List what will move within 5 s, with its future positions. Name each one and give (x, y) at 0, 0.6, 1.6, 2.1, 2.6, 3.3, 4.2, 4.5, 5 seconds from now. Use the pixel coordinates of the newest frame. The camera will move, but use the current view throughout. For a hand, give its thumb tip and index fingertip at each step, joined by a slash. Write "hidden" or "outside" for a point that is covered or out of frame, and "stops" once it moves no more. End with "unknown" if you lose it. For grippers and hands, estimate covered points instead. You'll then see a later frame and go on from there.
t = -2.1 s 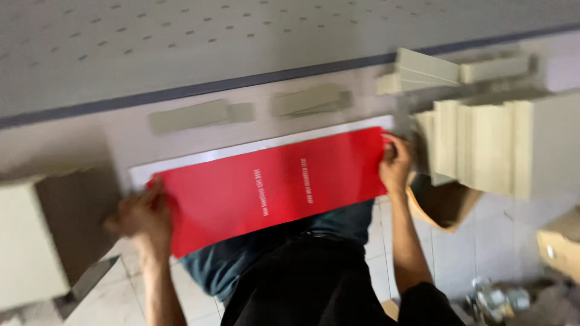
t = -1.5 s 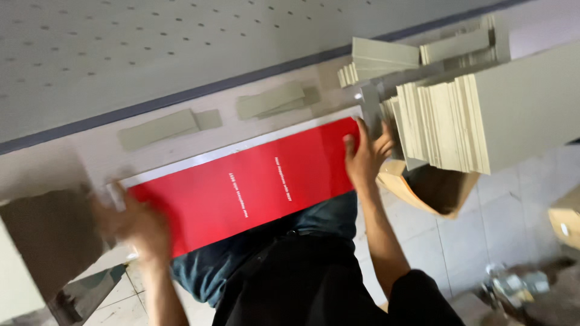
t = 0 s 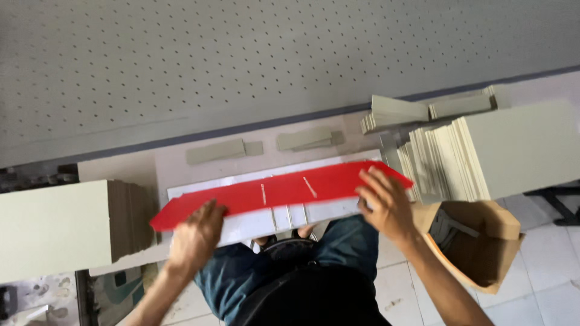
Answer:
red cover sheet with white back: (286, 191) (243, 49) (357, 71) stops
grey cardboard panel: hidden hidden outside (224, 229) (231, 227) (229, 221) (230, 213) stops
grey cardboard panel: hidden hidden outside (357, 202) (344, 204) (345, 199) (342, 193) stops
narrow cardboard strip: (216, 151) (216, 151) (216, 151) (216, 151) (216, 151) (216, 151) (279, 217) (283, 219) (287, 211)
narrow cardboard strip: (304, 139) (304, 139) (304, 139) (304, 139) (304, 139) (304, 139) (298, 203) (298, 211) (300, 211)
left hand: (217, 225)/(224, 214) (153, 75)/(121, 25) (23, 294)/(22, 283) (182, 248)/(182, 244) (218, 241)/(192, 231) (262, 198)/(255, 177) (280, 206)/(272, 218) (284, 221)/(273, 212) (287, 216)/(281, 194)
right hand: (363, 201)/(360, 194) outside (552, 226)/(552, 221) (406, 205)/(404, 200) (359, 209)/(375, 191) (312, 174)/(315, 151) (309, 217)/(314, 221) (305, 222)/(308, 211) (298, 212)/(293, 192)

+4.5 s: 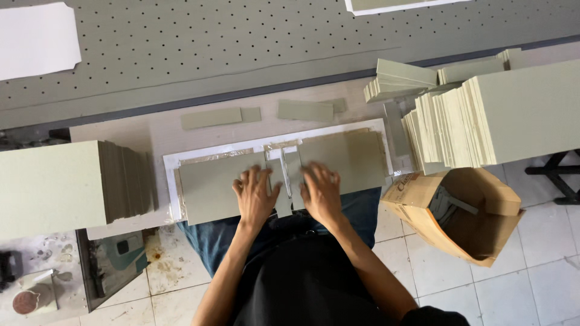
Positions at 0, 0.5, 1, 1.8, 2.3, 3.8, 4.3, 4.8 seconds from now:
bundle of narrow cardboard strips: (401, 80) (401, 80) (401, 80) (404, 80) (420, 77) (278, 67) (268, 61) (282, 68)
left hand: (280, 189)/(270, 180) (284, 184)/(278, 161) (331, 114)/(321, 89) (385, 85)/(392, 74) (391, 92)/(411, 69) (276, 111)/(245, 72) (272, 93)/(258, 37) (275, 94)/(272, 49)
right hand: (302, 190)/(305, 179) (295, 180)/(290, 159) (336, 142)/(356, 124) (396, 97)/(392, 100) (409, 82)/(398, 84) (293, 102)/(293, 54) (285, 88)/(271, 42) (296, 91)/(286, 51)

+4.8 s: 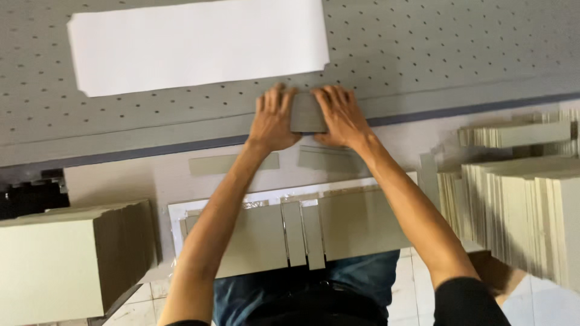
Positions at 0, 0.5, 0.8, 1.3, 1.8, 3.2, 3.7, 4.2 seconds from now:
red cover sheet with white back: (199, 45) (199, 45) (199, 45) (199, 45) (199, 45) hidden hidden (250, 224)
bundle of narrow cardboard strips: (305, 112) (237, 158) (216, 165) (208, 167) (223, 166) stops
small stack of cardboard strips: hidden hidden hidden hidden (306, 158) (330, 156) stops
left hand: (296, 144)/(296, 96) (224, 177)/(217, 149) (204, 185)/(182, 167) (189, 189)/(160, 171) (173, 196)/(145, 182) unknown
right hand: (320, 141)/(313, 98) (251, 172)/(245, 143) (230, 179)/(222, 149) (234, 182)/(225, 161) (318, 179)/(311, 154) (319, 269)/(306, 247) (321, 277)/(304, 237) (417, 211)/(468, 202)

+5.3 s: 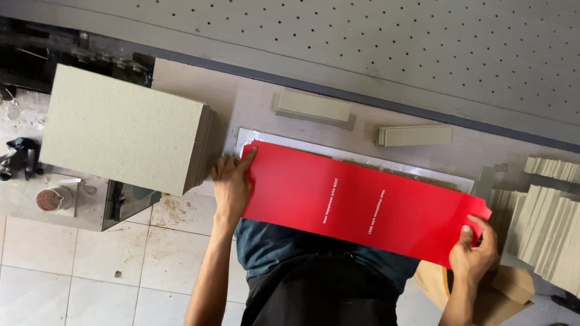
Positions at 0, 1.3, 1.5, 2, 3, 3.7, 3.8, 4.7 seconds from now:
red cover sheet with white back: (355, 205) (349, 200) (350, 200) (351, 201) (344, 196) (348, 195) (356, 193) outside
left hand: (241, 183)/(254, 154) (237, 173)/(248, 153) (235, 172)/(245, 154) (265, 167)/(265, 149) (351, 201)/(358, 177) (285, 217)/(304, 204) (289, 209)/(302, 200) outside
right hand: (470, 235)/(471, 223) (464, 216)/(461, 206) (464, 214)/(461, 201) (442, 210)/(465, 198) (338, 197)/(361, 171) (400, 246)/(399, 224) (415, 242)/(417, 227) unknown

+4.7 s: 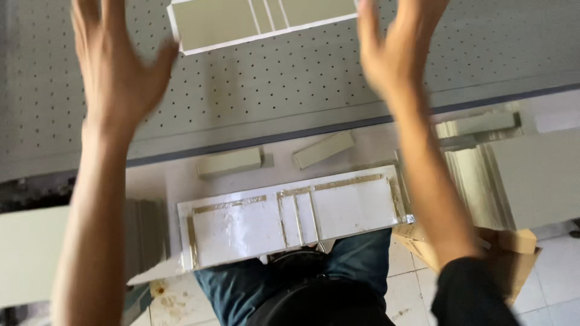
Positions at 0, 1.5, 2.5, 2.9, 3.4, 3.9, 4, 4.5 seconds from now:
grey cardboard panel: (41, 254) (241, 238) (291, 253) (237, 244) (240, 243) (240, 239) stops
grey cardboard panel: (542, 179) (545, 196) (355, 224) (350, 227) (354, 215) stops
left hand: (174, 47)/outside (205, 262)/(198, 258) (333, 288)/(321, 250) (291, 256)/(272, 232) (284, 244)/(269, 221) (281, 228)/(261, 203) (272, 211)/(256, 189) (239, 174)/(236, 156)

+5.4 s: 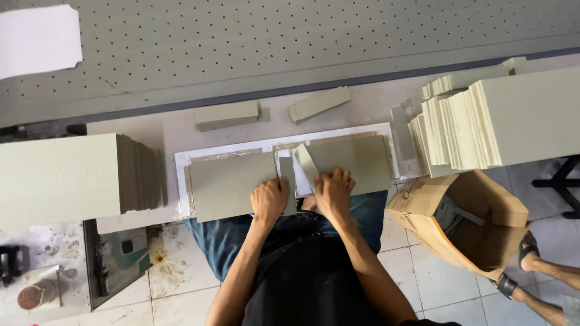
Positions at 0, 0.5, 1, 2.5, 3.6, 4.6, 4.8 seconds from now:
red cover sheet with white back: (39, 42) (39, 42) (39, 42) (39, 42) (39, 42) (223, 67) (369, 126)
narrow cardboard strip: (308, 168) (302, 179) stops
left hand: (285, 184)/(282, 195) (288, 186)/(280, 185) (297, 196)/(291, 171) (258, 180)/(248, 159) (252, 103)/(236, 72) (263, 111)/(214, 49) (228, 109)/(246, 73)
right hand: (318, 183)/(323, 190) (306, 198)/(319, 199) (305, 203)/(295, 179) (294, 199)/(305, 161) (343, 155)/(365, 133) (297, 104)/(300, 77) (505, 212)/(477, 181)

